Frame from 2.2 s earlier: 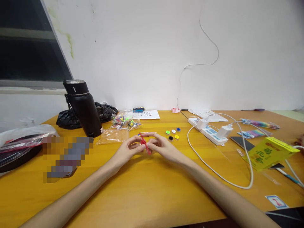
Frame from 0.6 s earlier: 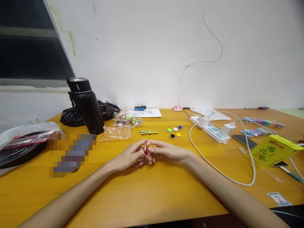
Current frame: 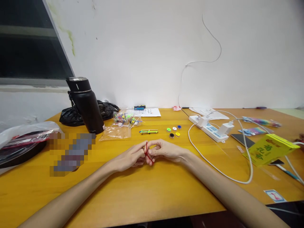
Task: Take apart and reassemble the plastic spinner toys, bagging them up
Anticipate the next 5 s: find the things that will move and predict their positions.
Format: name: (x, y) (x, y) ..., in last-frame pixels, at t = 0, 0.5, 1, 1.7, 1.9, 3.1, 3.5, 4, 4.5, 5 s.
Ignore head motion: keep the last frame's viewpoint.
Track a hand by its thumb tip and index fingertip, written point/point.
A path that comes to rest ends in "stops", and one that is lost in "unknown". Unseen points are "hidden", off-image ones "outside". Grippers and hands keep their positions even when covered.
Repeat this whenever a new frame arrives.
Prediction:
red spinner stick: (147, 153) (147, 155) (147, 141) (156, 134) (148, 137) (146, 136) (147, 135) (146, 133) (148, 133) (149, 134)
red spinner disc: (146, 153) (145, 155) hidden hidden hidden hidden hidden hidden (140, 144) (141, 144)
left hand: (150, 148)/(153, 154) (149, 149)/(153, 156) (148, 142)/(148, 148) (143, 141)/(141, 141) (144, 141)/(142, 142) (143, 134)/(138, 141) (142, 134)/(139, 140) (145, 137)/(140, 144) (143, 137)/(142, 144) (144, 142)/(144, 145)
right hand: (149, 153)/(147, 154) (148, 154)/(146, 156) (149, 141)/(146, 144) (155, 131)/(153, 132) (150, 138)/(148, 138) (152, 138)/(151, 137) (152, 138)/(151, 137) (154, 135)/(154, 135) (155, 134)/(154, 134) (157, 136)/(156, 137)

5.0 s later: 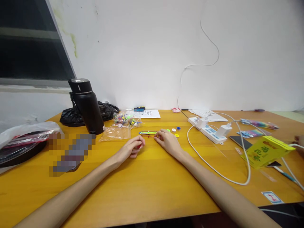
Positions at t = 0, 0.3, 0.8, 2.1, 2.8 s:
red spinner disc: (140, 145) (143, 144) (144, 142) (155, 131) (184, 129)
right hand: (156, 137)/(156, 138) (157, 136)/(155, 134) (144, 148)/(142, 141) (157, 134)/(156, 131) (184, 131)/(184, 129)

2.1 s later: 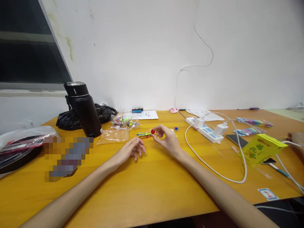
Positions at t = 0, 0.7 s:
red spinner disc: (153, 132) (181, 130)
right hand: (154, 135)/(154, 132) (181, 131)/(182, 129)

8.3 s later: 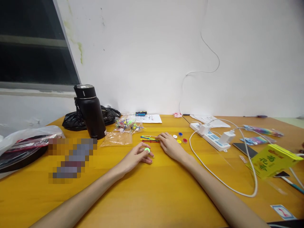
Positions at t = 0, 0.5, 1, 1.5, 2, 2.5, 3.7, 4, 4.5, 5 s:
green spinner disc: (147, 150) (147, 150) (148, 151) (148, 151) (149, 152) (149, 152) (142, 143) (141, 141) (142, 140) (144, 142)
green spinner stick: (149, 137) (150, 137) (152, 137) (152, 136) (153, 136) (153, 136) (153, 131) (152, 130) (144, 139) (143, 143)
left hand: (151, 149)/(149, 150) (151, 149)/(149, 150) (152, 150)/(150, 151) (153, 151)/(150, 151) (152, 151)/(150, 151) (153, 151)/(151, 152) (146, 143)/(146, 142) (145, 142)/(143, 139) (145, 143)/(145, 139) (148, 147)/(148, 141)
right hand: (160, 141)/(155, 140) (160, 140)/(157, 140) (163, 137)/(161, 139) (162, 138)/(161, 139) (163, 138)/(161, 140) (163, 139)/(161, 140) (161, 136)/(163, 137) (159, 137)/(159, 134) (152, 143)/(151, 144) (151, 145)/(151, 146)

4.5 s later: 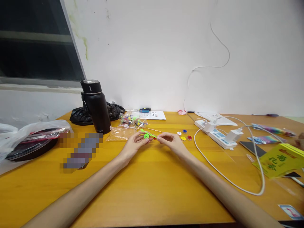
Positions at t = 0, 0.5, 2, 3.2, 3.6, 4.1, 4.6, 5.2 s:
green spinner disc: (146, 136) (149, 138) (149, 139) (147, 137) (146, 136) (145, 132) (121, 147) (118, 150)
green spinner stick: (149, 134) (148, 139) (148, 140) (147, 138) (146, 137) (145, 132) (120, 149) (116, 150)
left hand: (151, 139)/(150, 134) (154, 142)/(153, 136) (152, 142)/(154, 137) (151, 139)/(151, 135) (151, 138)/(150, 134) (149, 133)/(148, 129) (123, 148)/(122, 144) (120, 144)/(115, 145)
right hand: (157, 138)/(156, 139) (157, 140)/(156, 141) (155, 145)/(154, 144) (157, 143)/(156, 142) (157, 142)/(156, 142) (154, 147)/(152, 147) (155, 149)/(153, 150) (174, 141)/(173, 138)

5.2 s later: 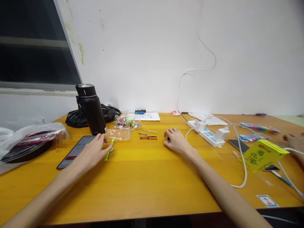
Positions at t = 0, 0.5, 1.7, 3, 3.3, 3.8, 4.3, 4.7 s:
black spinner disc: (169, 139) (153, 141) (143, 141) (144, 140) (142, 137) (141, 133) stops
black spinner stick: (149, 136) hidden (150, 136) (149, 131) (147, 128) (143, 134) stops
left hand: (113, 144)/(109, 146) (150, 143)/(150, 142) (145, 140)/(145, 142) (146, 140)/(145, 141) (144, 136)/(142, 135) (144, 137)/(144, 130) stops
right hand: (166, 141)/(165, 137) (152, 144)/(151, 141) (159, 138)/(156, 139) (157, 134)/(158, 135) (153, 135)/(155, 134) (150, 138)/(150, 139) stops

